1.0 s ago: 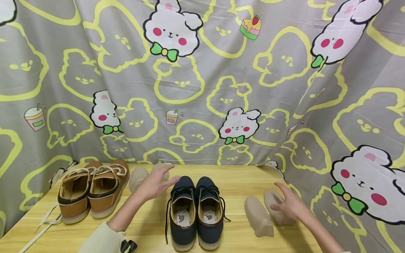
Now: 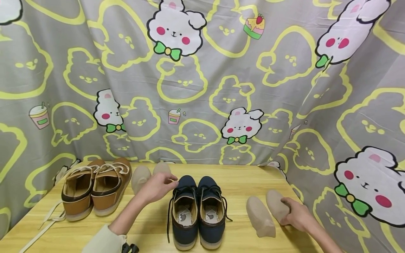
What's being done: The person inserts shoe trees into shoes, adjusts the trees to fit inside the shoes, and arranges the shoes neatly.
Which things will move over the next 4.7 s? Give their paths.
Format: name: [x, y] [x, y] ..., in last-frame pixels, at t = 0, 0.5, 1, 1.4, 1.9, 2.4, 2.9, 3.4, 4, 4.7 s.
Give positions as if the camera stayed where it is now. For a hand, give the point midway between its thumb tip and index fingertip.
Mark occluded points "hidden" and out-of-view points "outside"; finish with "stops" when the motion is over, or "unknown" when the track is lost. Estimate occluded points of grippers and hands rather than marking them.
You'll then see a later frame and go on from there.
beige shoe tree: [278, 206] [275, 194] [263, 181] [258, 179] [251, 178] [248, 179] [246, 181] [240, 179] [223, 177] [207, 185]
left hand: [177, 184] [175, 183] [178, 187] [180, 188] [181, 204] [183, 204] [186, 207] unknown
right hand: [283, 213] [280, 198] [267, 187] [262, 185] [253, 183] [251, 184] [249, 185] [243, 183] [225, 182] [210, 190]

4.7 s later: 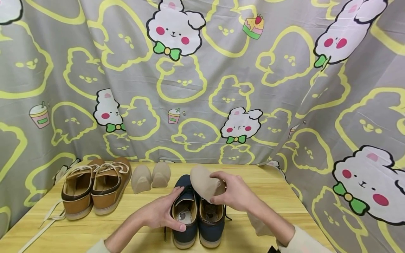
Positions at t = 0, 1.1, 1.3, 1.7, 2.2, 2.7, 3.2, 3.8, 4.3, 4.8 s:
beige shoe tree: [206, 184] [200, 209] [199, 210] [199, 212] [195, 209] [191, 208] [186, 207] [183, 206] stops
right hand: [210, 189] [209, 211] [208, 212] [207, 213] [203, 210] [196, 208] [187, 210] [179, 208] [182, 206] [182, 206]

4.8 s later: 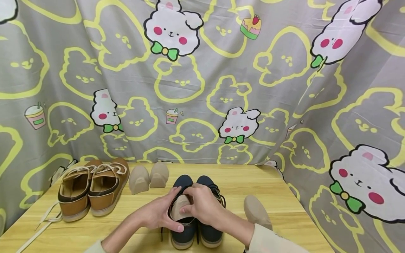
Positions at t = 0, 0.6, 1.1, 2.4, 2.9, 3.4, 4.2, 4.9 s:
right hand: [180, 206] [180, 203] [182, 196] [183, 199] [186, 197] stops

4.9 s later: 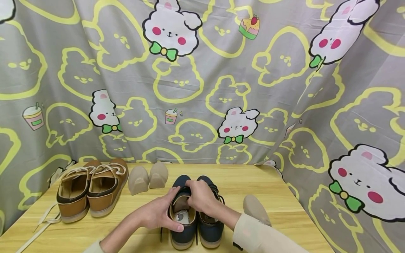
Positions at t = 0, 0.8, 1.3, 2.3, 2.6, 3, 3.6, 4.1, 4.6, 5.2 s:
right hand: [187, 195] [188, 196] [180, 199] [180, 200] [180, 201] [179, 200] [180, 199] [186, 193] [202, 182] [215, 181]

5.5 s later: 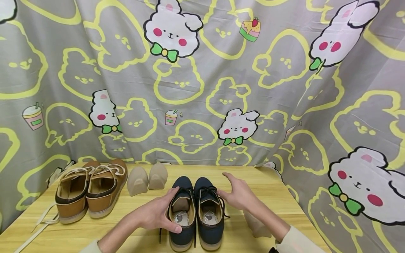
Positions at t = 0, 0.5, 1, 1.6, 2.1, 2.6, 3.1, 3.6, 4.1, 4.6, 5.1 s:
beige shoe tree: [256, 225] [256, 225] [256, 225] [253, 213] [246, 205] [243, 200] [244, 201] [245, 201] [244, 199] [240, 192] [238, 188]
right hand: [221, 183] [235, 185] [249, 201] [256, 218] [250, 212] [247, 207] [248, 210] [250, 209] [248, 206] [244, 198] [243, 195]

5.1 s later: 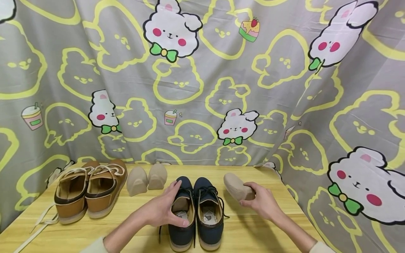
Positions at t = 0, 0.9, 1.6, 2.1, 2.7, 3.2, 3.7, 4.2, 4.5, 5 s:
beige shoe tree: [237, 188] [239, 190] [237, 191] [236, 192] [235, 185] [232, 184] [226, 193] [225, 203] [224, 208] [221, 210]
left hand: [184, 200] [213, 200] [205, 207] unknown
right hand: [243, 195] [243, 197] [241, 198] [240, 198] [240, 191] [237, 190] [233, 197] [233, 205] [234, 209] [229, 214]

